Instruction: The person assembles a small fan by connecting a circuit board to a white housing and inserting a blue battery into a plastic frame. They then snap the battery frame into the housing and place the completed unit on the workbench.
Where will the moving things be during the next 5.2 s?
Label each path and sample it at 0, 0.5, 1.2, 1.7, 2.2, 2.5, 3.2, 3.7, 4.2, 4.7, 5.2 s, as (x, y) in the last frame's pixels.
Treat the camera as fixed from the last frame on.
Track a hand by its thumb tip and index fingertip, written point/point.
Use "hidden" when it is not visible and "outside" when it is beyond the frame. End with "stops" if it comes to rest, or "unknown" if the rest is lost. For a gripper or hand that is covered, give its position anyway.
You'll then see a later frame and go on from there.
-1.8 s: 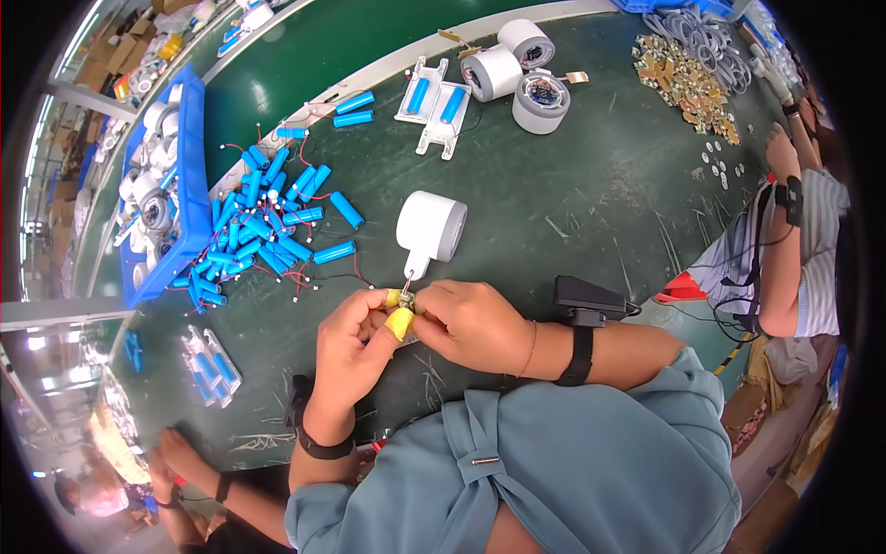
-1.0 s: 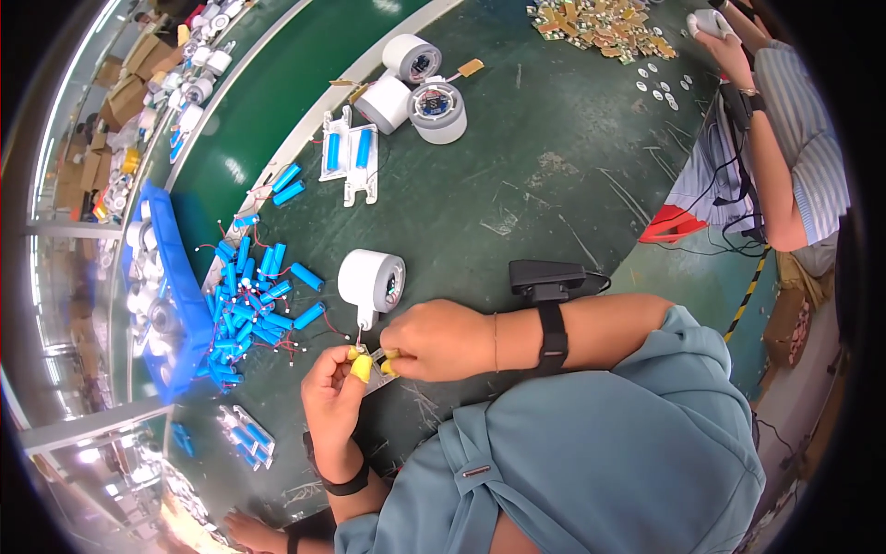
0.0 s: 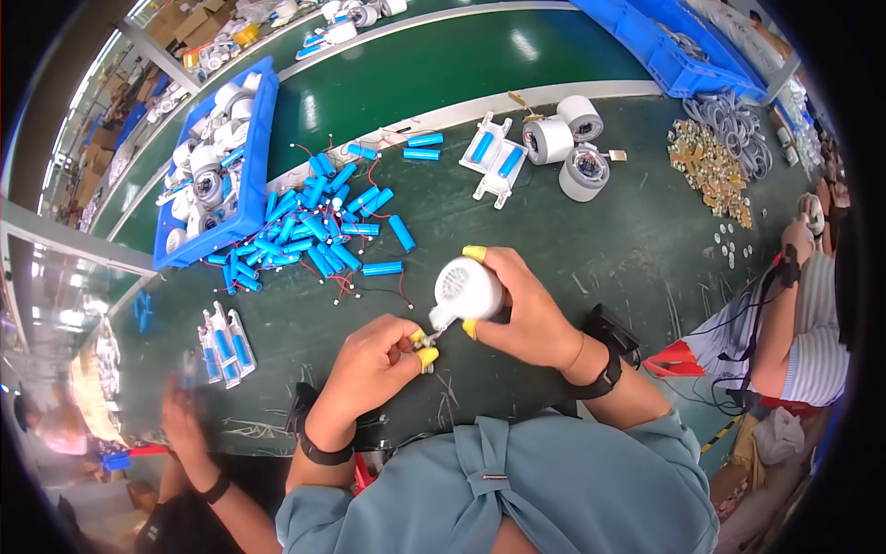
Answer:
white fan head with circuit board: (468, 289) (377, 356) (216, 351) (161, 344) stops
white fan head with circuit board: (584, 173) (584, 173) (584, 173) (584, 173) (561, 192) (495, 269) (459, 267) stops
blue battery with wire lead: (382, 267) (382, 267) (382, 267) (382, 267) (386, 311) (397, 315) (400, 321) (403, 324) (405, 325) (411, 331) (407, 324)
white plastic frame with blue battery: (422, 366) (341, 404) (224, 376) (179, 360) stops
left hand: (420, 353)/(421, 341) (320, 386)/(326, 355) (163, 318)/(158, 310) (380, 312)/(395, 298) (389, 356)/(398, 335) (407, 359)/(421, 342) (425, 361)/(433, 343) (428, 361)/(430, 345) stops
right hand: (475, 321)/(472, 254) (465, 338)/(453, 288) (530, 216)/(520, 185) (638, 174)/(627, 142) (596, 262)/(585, 265) (484, 336)/(468, 337) (460, 352)/(452, 362) (460, 352)/(461, 369) (460, 362)/(463, 374) (451, 359)/(463, 363) (448, 363)/(461, 363)

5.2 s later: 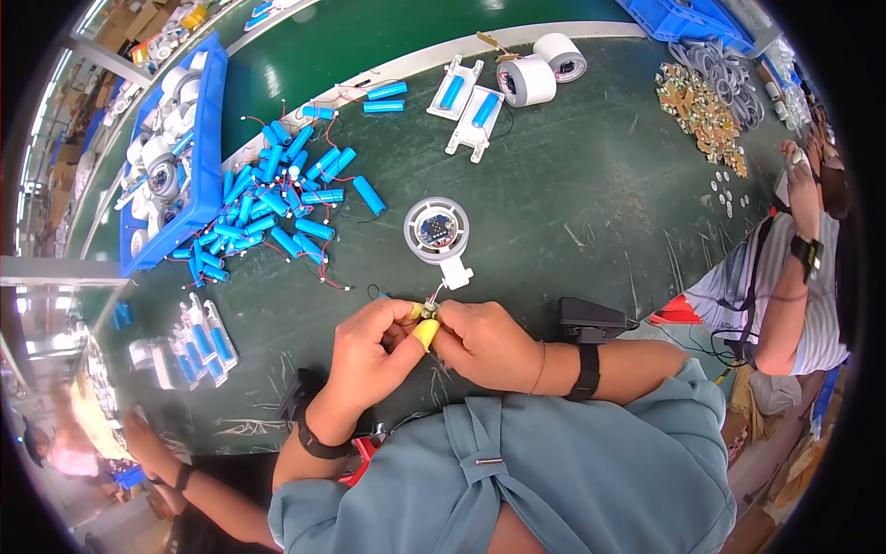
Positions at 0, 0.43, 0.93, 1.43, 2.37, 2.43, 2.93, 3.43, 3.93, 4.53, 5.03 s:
white fan head with circuit board: (436, 230) (435, 237) (430, 241) (499, 274) (152, 336) (135, 336) (136, 347) (138, 356) stops
white fan head with circuit board: hidden (585, 105) (585, 105) (585, 105) (585, 105) (585, 105) (591, 121) (505, 198) (484, 237) stops
blue battery with wire lead: (383, 298) (380, 297) (375, 296) (430, 343) hidden hidden hidden hidden hidden hidden hidden
white plastic frame with blue battery: hidden hidden hidden hidden hidden hidden hidden (228, 307) (339, 351) (385, 348) (406, 331)
white plastic frame with blue battery: hidden hidden hidden hidden hidden hidden hidden (222, 323) (287, 340) stops
white plastic frame with blue battery: hidden hidden hidden hidden hidden hidden hidden (260, 307) (331, 338) stops
left hand: (419, 331)/(417, 314) (423, 330)/(418, 316) (417, 331)/(406, 314) (482, 385)/(461, 363) (131, 385)/(144, 372) (119, 383)/(132, 371) (146, 335)/(144, 332) (261, 341)/(239, 317) (321, 388)/(326, 381) (363, 321)/(357, 300) (421, 342)/(425, 324)
right hand: (436, 334)/(450, 333) (429, 341)/(446, 334) (442, 273)/(445, 199) (515, 336)/(496, 212) (519, 147)/(517, 125) (548, 111)/(549, 88) (590, 75)/(586, 65) (531, 272)/(510, 258) (497, 320)/(490, 299) (487, 319)/(468, 312) (479, 329)/(463, 333)

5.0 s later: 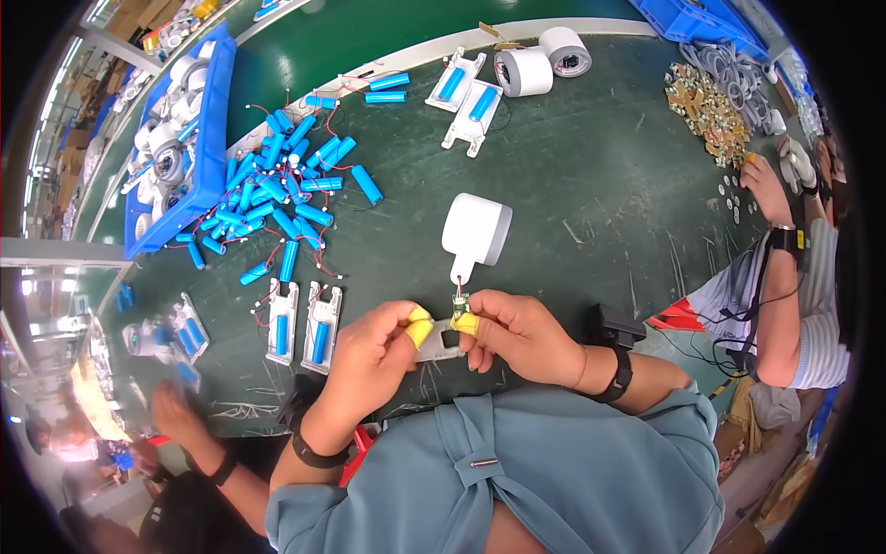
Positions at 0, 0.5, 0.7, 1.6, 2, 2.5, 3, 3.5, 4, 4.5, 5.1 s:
white fan head with circuit board: (476, 229) (475, 234) (475, 235) (474, 235) (472, 231) (462, 234) (453, 238) (422, 287) (133, 305) (144, 302) (144, 302)
white plastic frame with blue battery: (422, 342) (422, 342) (422, 342) (422, 342) (422, 342) (422, 342) (422, 342) (383, 358) (157, 344) stops
left hand: (412, 333)/(418, 316) (432, 333)/(433, 311) (431, 334)/(434, 314) (428, 333)/(430, 315) (418, 324)/(420, 305) (426, 320)/(424, 303) (406, 318)/(408, 302) (358, 324)/(382, 327) (123, 313)/(132, 313) (245, 318)/(233, 293) (265, 342)/(266, 326)
right hand: (471, 323)/(455, 326) (471, 327)/(458, 335) (470, 327)/(460, 335) (462, 322)/(454, 318) (450, 333)/(454, 323) (442, 334)/(452, 325) (457, 327)/(461, 323) (493, 307)/(485, 314) (515, 144)/(501, 121) (503, 153)/(490, 113) (621, 83)/(597, 57)

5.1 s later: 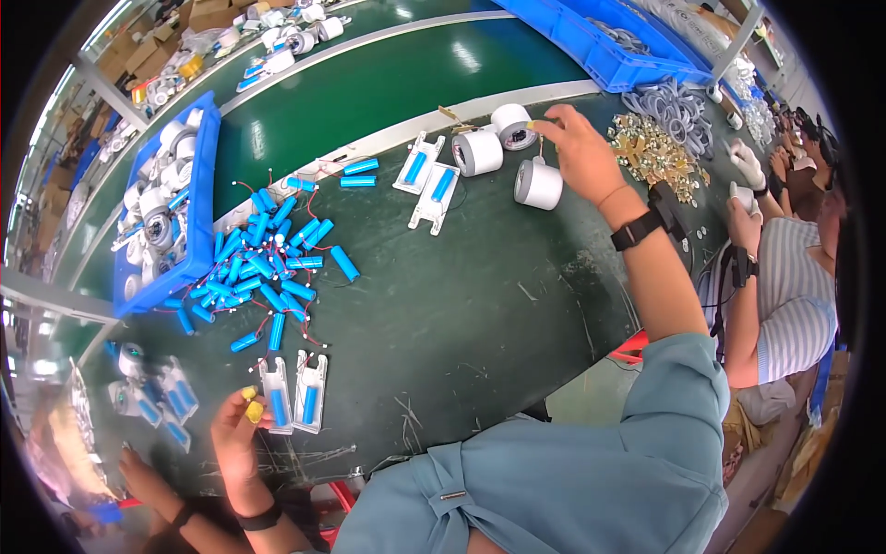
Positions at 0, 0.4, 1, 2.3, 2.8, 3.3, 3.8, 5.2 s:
white fan head with circuit board: (539, 184) (526, 190) (430, 309) (426, 312) (428, 308) (428, 307) (428, 305) (293, 388)
white plastic frame with blue battery: (277, 397) (277, 397) hidden (362, 390) (371, 386) (370, 383) (388, 368) (248, 419)
left hand: (254, 406)/(254, 391) (239, 411)/(238, 398) (380, 403)/(395, 386) (395, 407)/(399, 390) (400, 405)/(401, 387) (395, 405)/(401, 388) (403, 388)/(399, 373) (196, 394)/(231, 390)
right hand: (564, 148)/(541, 127) (579, 175)/(580, 170) (423, 375)/(405, 375) (425, 389)/(425, 408) (423, 396)/(433, 393) (421, 397)/(429, 390) (418, 396)/(424, 384) (469, 163)/(475, 169)

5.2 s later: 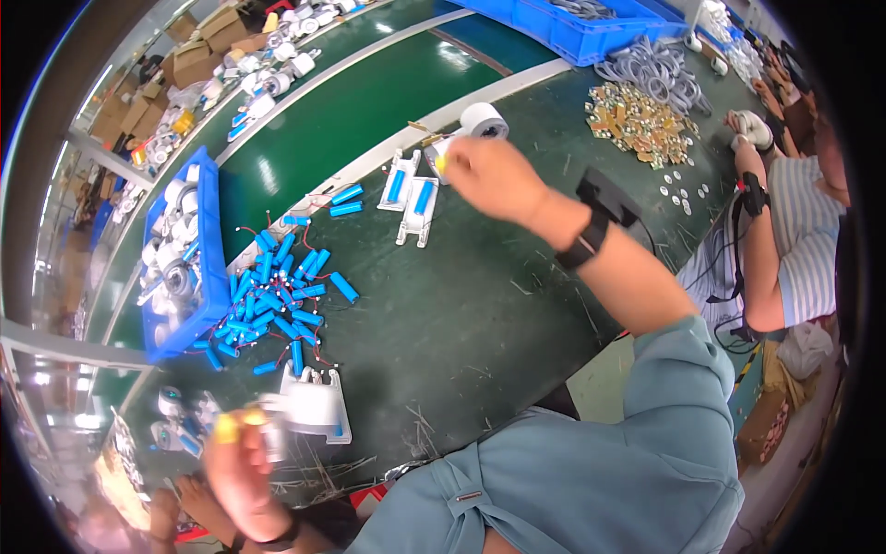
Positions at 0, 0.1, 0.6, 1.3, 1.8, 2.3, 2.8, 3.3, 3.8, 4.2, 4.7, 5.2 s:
white fan head with circuit board: (310, 404) (219, 393) (160, 413) (168, 389) stops
white fan head with circuit board: (443, 154) (443, 154) (458, 175) (468, 271) (447, 324) (447, 325) (449, 324) (446, 321) (441, 329) (441, 328) (442, 328) (356, 375)
white plastic frame with blue battery: (335, 413) (335, 413) (335, 413) (336, 407) (348, 409) (371, 398) (376, 397) (376, 397) (376, 397) (376, 397) (376, 397) (335, 407)
left hand: (223, 416)/(255, 411) (159, 432)/(176, 424) (161, 418)/(154, 429) (320, 393)/(318, 378) (368, 419)/(369, 405) (409, 413)/(412, 398) (417, 416)/(415, 401) (415, 415)/(415, 399) (426, 410)/(416, 398) (423, 409)/(413, 396) (411, 408)/(414, 398) (261, 406)/(314, 404)
right hand: (445, 171)/(454, 175) (418, 126)/(432, 117) (449, 135)/(438, 125) (498, 349)/(488, 344) (439, 398)/(432, 408) (444, 401)/(436, 410) (443, 402)/(435, 402) (438, 405)/(434, 398) (431, 417)/(440, 405) (427, 417)/(436, 405) (474, 364)/(476, 324) (415, 371)/(411, 355)

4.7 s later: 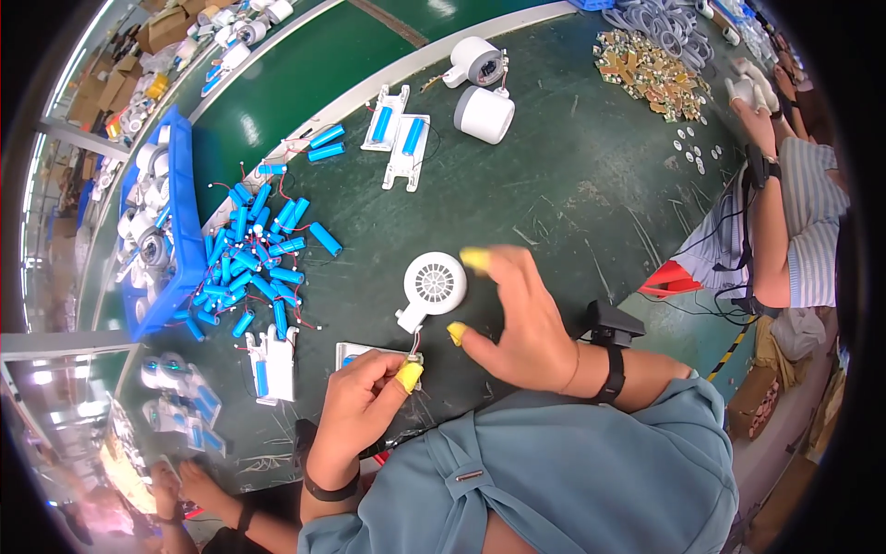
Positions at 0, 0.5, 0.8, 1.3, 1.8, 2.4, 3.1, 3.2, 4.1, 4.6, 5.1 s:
white fan head with circuit board: (435, 283) (337, 345) (167, 376) (155, 392) (153, 400) stops
white fan head with circuit board: (485, 114) (485, 114) (485, 114) (485, 114) (442, 240) (422, 268) (425, 266) (423, 266) (423, 273) (421, 269) (432, 264)
white plastic frame with blue battery: (367, 359) (319, 379) hidden hidden hidden hidden hidden hidden hidden hidden hidden
white plastic frame with blue battery: (281, 367) (281, 367) (281, 367) (281, 367) (297, 376) (317, 386) (379, 366) (378, 367) (409, 350) (406, 340) (408, 340)
left hand: (403, 373)/(406, 361) (236, 386)/(294, 379) (113, 421)/(123, 400) (146, 397)/(143, 409) (291, 379)/(285, 353) (299, 397)/(289, 371) (363, 370)/(362, 355) (365, 368)/(363, 354) (415, 366)/(417, 354) (421, 366)/(417, 348) (422, 368)/(423, 349)
right hand: (472, 324)/(474, 278) (405, 334)/(401, 314) (455, 249)/(446, 241) (547, 93)/(547, 88) (473, 293)/(456, 292) (452, 338)/(442, 343) (452, 356)/(447, 358) (452, 355)/(447, 358) (451, 352)/(444, 354) (447, 349)/(442, 342) (444, 348)/(444, 341)

